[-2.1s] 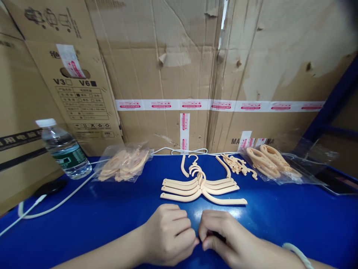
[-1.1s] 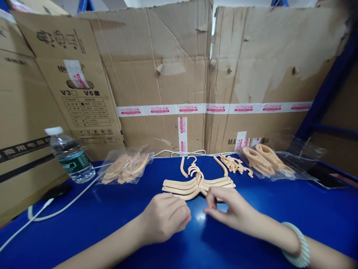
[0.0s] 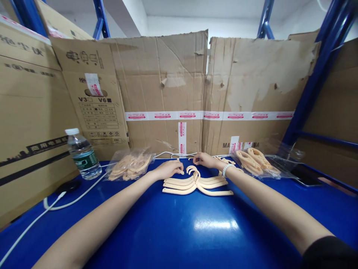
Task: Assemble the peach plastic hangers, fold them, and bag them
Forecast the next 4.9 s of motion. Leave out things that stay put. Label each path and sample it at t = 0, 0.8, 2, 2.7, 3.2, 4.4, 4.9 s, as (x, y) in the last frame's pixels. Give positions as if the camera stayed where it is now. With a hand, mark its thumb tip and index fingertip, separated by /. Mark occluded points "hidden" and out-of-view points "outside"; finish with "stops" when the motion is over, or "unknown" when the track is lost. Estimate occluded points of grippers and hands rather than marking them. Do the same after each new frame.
peach hanger arm: (180, 169) (190, 183) (180, 188) (178, 188) (179, 185) (176, 179) (175, 179)
peach hanger hook: (192, 158) (200, 174) (198, 174) (199, 175) (201, 177) (192, 173) (190, 172)
peach hanger arm: (216, 165) (216, 165) (216, 165) (216, 165) (216, 165) (216, 162) (201, 162)
left hand: (184, 171)/(183, 171) (196, 194)/(191, 179) (193, 193)/(189, 194) (194, 193)/(189, 196) (195, 192)/(188, 191) (194, 189)/(186, 185) (193, 189)/(185, 185)
right hand: (191, 161)/(189, 158) (203, 173)/(201, 175) (197, 185)/(198, 189) (196, 187)/(200, 192) (194, 189)/(198, 193) (220, 168)/(217, 172) (212, 164)/(208, 164)

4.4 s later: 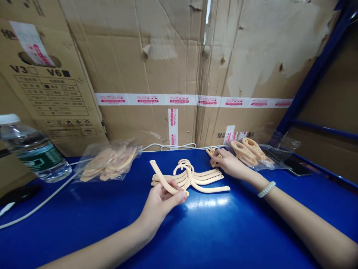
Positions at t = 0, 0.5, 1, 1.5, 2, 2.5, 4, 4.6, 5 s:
peach hanger arm: (164, 182) (164, 182) (165, 183) (169, 186) (171, 182) (168, 182) (167, 180) (163, 178) (172, 177)
peach hanger hook: (185, 173) (183, 172) (177, 182) (180, 181) (183, 180) (182, 182) (185, 176) (185, 161) (187, 170)
peach hanger arm: (211, 155) (196, 159) (204, 168) (201, 177) (206, 180) (201, 177) (207, 177) (207, 180) (206, 173)
peach plastic hanger: (192, 183) (192, 183) (192, 183) (192, 183) (192, 183) (192, 183) (192, 183) (192, 183) (190, 192)
left hand: (187, 192)/(177, 187) (187, 193)/(177, 187) (189, 195)/(179, 189) (193, 203)/(185, 197) (190, 204)/(181, 189) (190, 202)/(179, 195) (187, 195)/(179, 189) (160, 178)/(155, 174) (164, 201)/(159, 201)
right hand: (215, 162)/(212, 166) (209, 162)/(204, 160) (196, 187)/(195, 182) (192, 200)/(192, 196) (191, 204)/(192, 196) (189, 210)/(191, 201) (190, 196)/(193, 191) (213, 181)/(216, 180) (223, 199)/(223, 196)

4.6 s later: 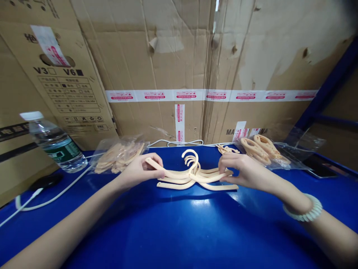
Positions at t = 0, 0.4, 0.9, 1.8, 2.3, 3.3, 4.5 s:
peach hanger arm: (169, 173) (178, 173) (177, 168) (174, 156) (173, 153) stops
peach hanger hook: (191, 157) (193, 166) (191, 160) (187, 150) (187, 148) hidden hidden
peach hanger arm: (214, 177) (213, 171) (208, 167) (203, 158) (205, 155) stops
peach plastic hanger: (195, 181) (196, 188) (195, 180) (190, 166) (189, 163) stops
peach plastic hanger: hidden (197, 181) (195, 175) (190, 163) (189, 159) stops
stack of peach plastic hangers: (195, 170) (196, 175) (194, 170) (189, 159) stops
left hand: (166, 173)/(161, 169) (170, 195)/(165, 195) (170, 183)/(170, 186) (167, 172)/(169, 175) (175, 183)/(177, 175) stops
right hand: (221, 179)/(224, 178) (230, 197)/(230, 195) (224, 181)/(224, 184) (217, 170)/(212, 168) (202, 191)/(205, 165) (202, 183)/(203, 162) (201, 185)/(197, 176)

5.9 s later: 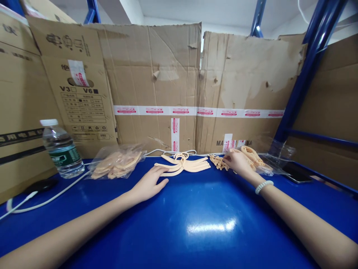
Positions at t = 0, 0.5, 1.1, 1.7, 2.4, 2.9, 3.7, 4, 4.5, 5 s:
peach plastic hanger: (183, 167) (182, 167) (180, 163) (180, 166) (181, 169) (179, 162) (178, 163) (177, 178) (180, 177) (178, 173)
small peach hooked hanger extension: (225, 155) (210, 155) (224, 159) (217, 166) (217, 164) (218, 160) (224, 155) (225, 170) (225, 183) (226, 183)
left hand: (167, 179)/(172, 171) (168, 175)/(170, 177) (165, 177)/(166, 178) (165, 177)/(167, 178) (165, 179)/(167, 179) (166, 179)/(169, 179) (163, 177)/(165, 180) (161, 184)/(162, 187) (159, 182)/(162, 185) (161, 182)/(164, 184)
right hand: (224, 159)/(224, 162) (210, 152)/(213, 156) (210, 165)/(212, 166) (211, 171)/(215, 173) (208, 173)/(215, 175) (210, 169)/(216, 171) (221, 159)/(218, 158) (224, 174)/(221, 173) (226, 184)/(228, 184) (228, 183)/(229, 183)

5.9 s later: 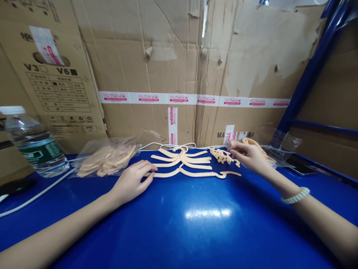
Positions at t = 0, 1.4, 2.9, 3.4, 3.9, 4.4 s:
peach plastic hanger: (182, 161) (182, 161) (181, 161) (179, 160) (178, 153) (182, 154)
left hand: (153, 172)/(157, 173) (149, 170)/(151, 173) (157, 175)/(160, 171) (155, 172)/(161, 168) (156, 168)/(160, 155) (162, 172)/(166, 177)
right hand: (229, 150)/(228, 154) (226, 159)/(224, 160) (213, 170)/(207, 173) (214, 166)/(208, 164) (222, 157)/(220, 155) (230, 148)/(225, 147)

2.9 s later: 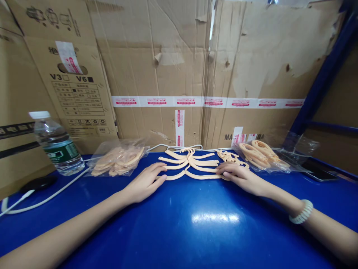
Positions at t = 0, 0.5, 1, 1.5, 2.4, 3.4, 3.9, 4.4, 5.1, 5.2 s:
peach plastic hanger: (189, 163) (187, 162) (186, 156) (190, 156) (190, 158) (188, 159) (189, 164) (190, 167) stops
small peach hooked hanger extension: hidden hidden hidden hidden (233, 150) (244, 151) (237, 156) (234, 158) stops
left hand: (165, 176)/(168, 172) (164, 173)/(169, 169) (165, 170)/(168, 157) (171, 173)/(174, 178) (172, 175)/(176, 178) (169, 173)/(171, 178) unknown
right hand: (222, 173)/(215, 176) (223, 169)/(216, 167) (231, 160)/(229, 158) (239, 151)/(233, 150) (233, 151)/(227, 151) (232, 160)/(232, 156) (229, 168)/(229, 163) (228, 170)/(230, 165) (224, 170)/(226, 166) (224, 171)/(225, 166)

